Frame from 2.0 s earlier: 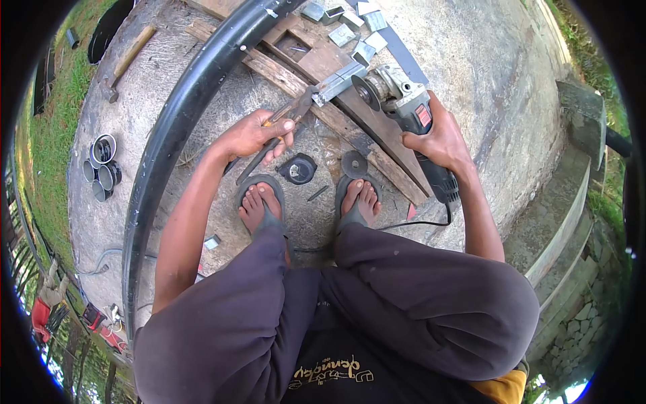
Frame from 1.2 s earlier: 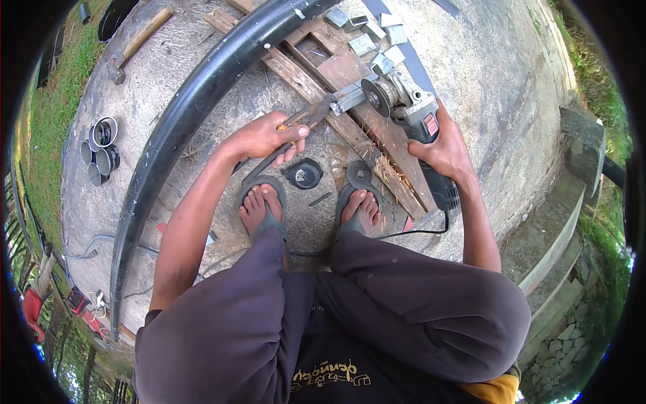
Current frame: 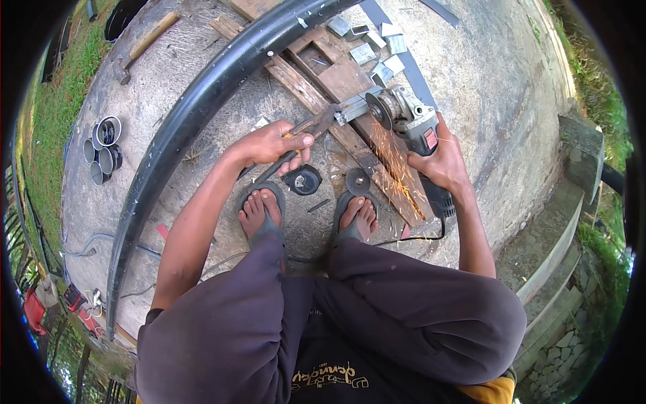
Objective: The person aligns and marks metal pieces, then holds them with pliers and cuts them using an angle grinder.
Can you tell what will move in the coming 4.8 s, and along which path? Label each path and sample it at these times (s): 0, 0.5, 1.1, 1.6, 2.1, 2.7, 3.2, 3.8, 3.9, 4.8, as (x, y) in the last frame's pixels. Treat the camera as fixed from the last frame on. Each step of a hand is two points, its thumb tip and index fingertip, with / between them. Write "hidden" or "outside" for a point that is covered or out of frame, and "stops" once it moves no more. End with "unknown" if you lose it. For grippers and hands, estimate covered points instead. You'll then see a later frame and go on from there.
angle grinder: (424, 139) (425, 140) (428, 150) (438, 164) (428, 162) (432, 164) (423, 164) (418, 157) (417, 156) (417, 151)
pliers with orange-marked handles: (303, 132) (304, 133) (305, 138) (300, 132) (311, 136) (314, 152) (298, 134) stops
left hand: (318, 139)/(301, 161) (320, 140)/(302, 164) (320, 142)/(305, 164) (286, 144)/(283, 128) (285, 142)/(287, 137) (306, 179)/(301, 147) (274, 150)/(278, 133) (284, 150)/(281, 142) stops
right hand: (411, 153)/(429, 108) (412, 155)/(430, 112) (415, 163)/(430, 119) (424, 171)/(440, 134) (416, 173)/(430, 136) (419, 173)/(439, 137) (412, 174)/(432, 136) (407, 172)/(425, 132) stops

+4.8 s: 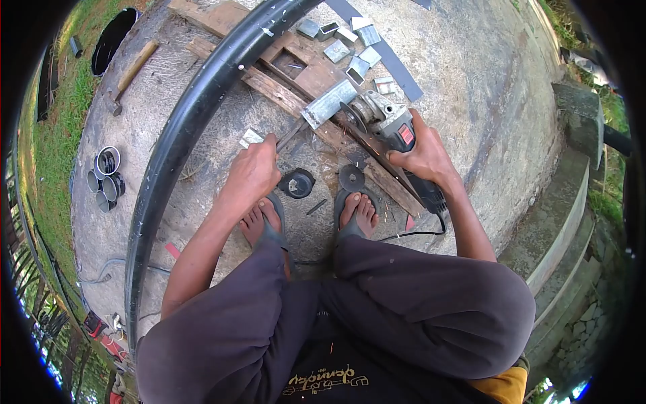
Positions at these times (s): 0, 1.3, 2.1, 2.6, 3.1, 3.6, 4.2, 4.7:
right hand: (394, 156)/(408, 114) (391, 152)/(406, 108) (391, 152)/(406, 108) (390, 153)/(408, 108) (389, 151)/(407, 107) stops

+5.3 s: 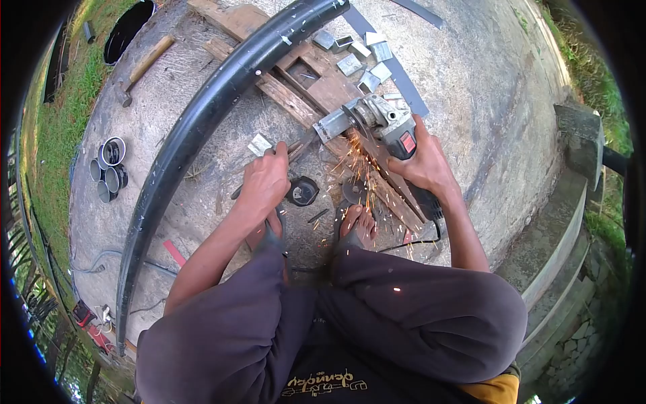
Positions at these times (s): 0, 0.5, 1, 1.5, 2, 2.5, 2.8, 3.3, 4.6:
galvanized rectangular tube: (336, 121) (336, 121) (337, 119) (336, 117) (330, 106) (331, 109) (329, 110) (329, 113) (330, 127)
left hand: (277, 168)/(277, 156) (276, 168)/(278, 156) (277, 170)/(279, 157) (282, 169)/(279, 160) (289, 165)/(281, 167) (287, 165)/(278, 165) (288, 166)/(280, 162) (284, 164)/(280, 160) (277, 169)/(277, 155)
right hand: (394, 162)/(414, 114) (393, 161)/(413, 113) (395, 165)/(412, 123) (398, 171)/(418, 129) (399, 165)/(413, 126) (394, 162)/(409, 121) (392, 161)/(409, 120) (392, 158)/(407, 119) (391, 154)/(407, 114)

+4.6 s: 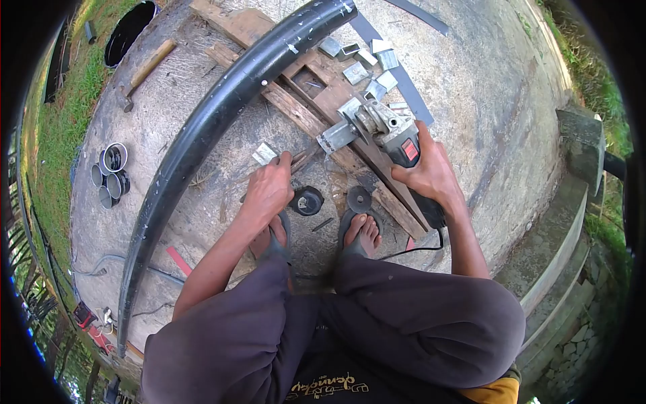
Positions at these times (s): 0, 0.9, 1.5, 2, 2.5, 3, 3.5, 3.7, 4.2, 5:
angle grinder: (406, 154) (446, 174) (433, 178) (449, 155) (466, 163) stops
pliers with orange-marked handles: (297, 162) (249, 184) (249, 235) (249, 235) (249, 235) (249, 235) (249, 235) (249, 235) (249, 235) (270, 189)
galvanized rectangular tube: (336, 137) (281, 153) (294, 170) (294, 170) (286, 163) (279, 158) (273, 153) (286, 157) (255, 135) (318, 165)
short galvanized tube piece: (351, 109) (351, 109) (351, 109) (351, 109) (357, 108) (371, 61) stops
left hand: (282, 179)/(282, 165) (252, 195)/(238, 177) (409, 258)/(407, 219) (373, 201)/(371, 164) (358, 120)/(369, 81) (312, 146)/(307, 110) (282, 157)/(275, 143) (285, 158)/(279, 144) (262, 138)/(254, 123) (290, 181)/(290, 158)
right hand: (397, 167)/(414, 126) (484, 167)/(450, 158) (441, 176)/(428, 152) (438, 165)/(449, 154) (458, 169)/(473, 168) (456, 169)/(475, 172) (452, 180)/(475, 175) (453, 181)/(476, 175) (453, 180)/(476, 174) (456, 176)/(481, 170)

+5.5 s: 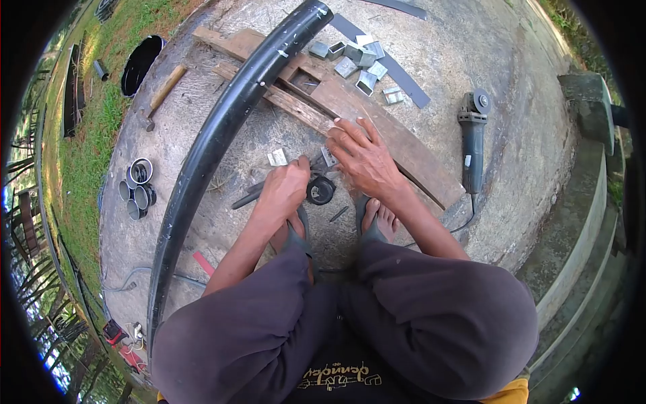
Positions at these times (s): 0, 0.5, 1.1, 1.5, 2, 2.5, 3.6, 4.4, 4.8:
pliers with orange-marked handles: (278, 185) (235, 197) (231, 188) stops
galvanized rectangular tube: (330, 155) (361, 117) stops
short galvanized tube piece: (277, 158) (277, 158) (281, 154) (228, 152) (174, 176) (199, 190) hidden hidden (385, 143)
left hand: (295, 177)/(299, 166) (247, 184)/(247, 183) (282, 161)/(279, 140) (226, 164)/(223, 138) (178, 186)/(167, 161) (210, 187)/(204, 169) (61, 68)/(50, 84) (346, 188)/(339, 141) (325, 175)/(317, 145)
right hand: (343, 162)/(328, 144) (377, 141)/(374, 112) (374, 176)/(376, 161) (349, 192)/(349, 174) (347, 187)/(348, 176) (346, 186)/(342, 177) (351, 181)/(351, 155) (326, 210)/(328, 172) (379, 158)/(398, 135)

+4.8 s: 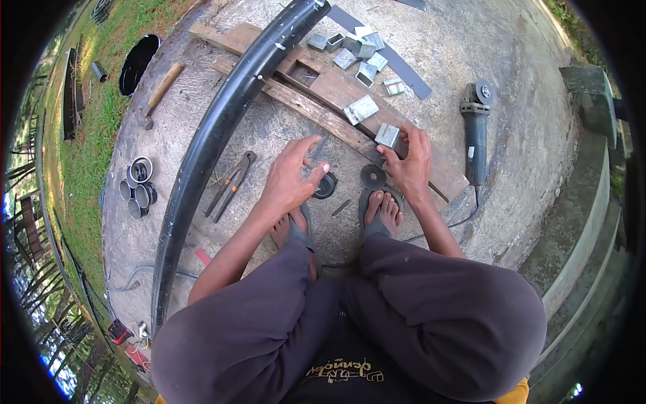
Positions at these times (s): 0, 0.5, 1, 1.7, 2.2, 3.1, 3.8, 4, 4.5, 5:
galvanized rectangular tube: (360, 109) (360, 109) (360, 109) (360, 123) (361, 125) (361, 125) (361, 127) (359, 121) (361, 115) (367, 103)
short galvanized tube piece: (387, 134) (393, 137) (354, 113) (368, 111) (369, 112) (370, 113) (367, 116) (367, 117) (368, 113) (366, 112)
left hand: (326, 168)/(317, 138) (326, 195)/(322, 164) (323, 152)/(314, 122) (354, 141)/(350, 107) (359, 113)/(376, 79) (356, 112)/(388, 81) (353, 117)/(383, 82) (353, 120)/(378, 82) (354, 119)/(374, 79) (354, 118)/(362, 76)
right hand: (381, 150)/(400, 127) (392, 151)/(404, 126) (360, 119)/(382, 100) (367, 127)/(381, 104) (368, 131)/(380, 105) (369, 133)/(379, 106) (369, 135)/(379, 107) (369, 138)/(381, 107) (367, 139)/(382, 104) (367, 136)/(379, 103)

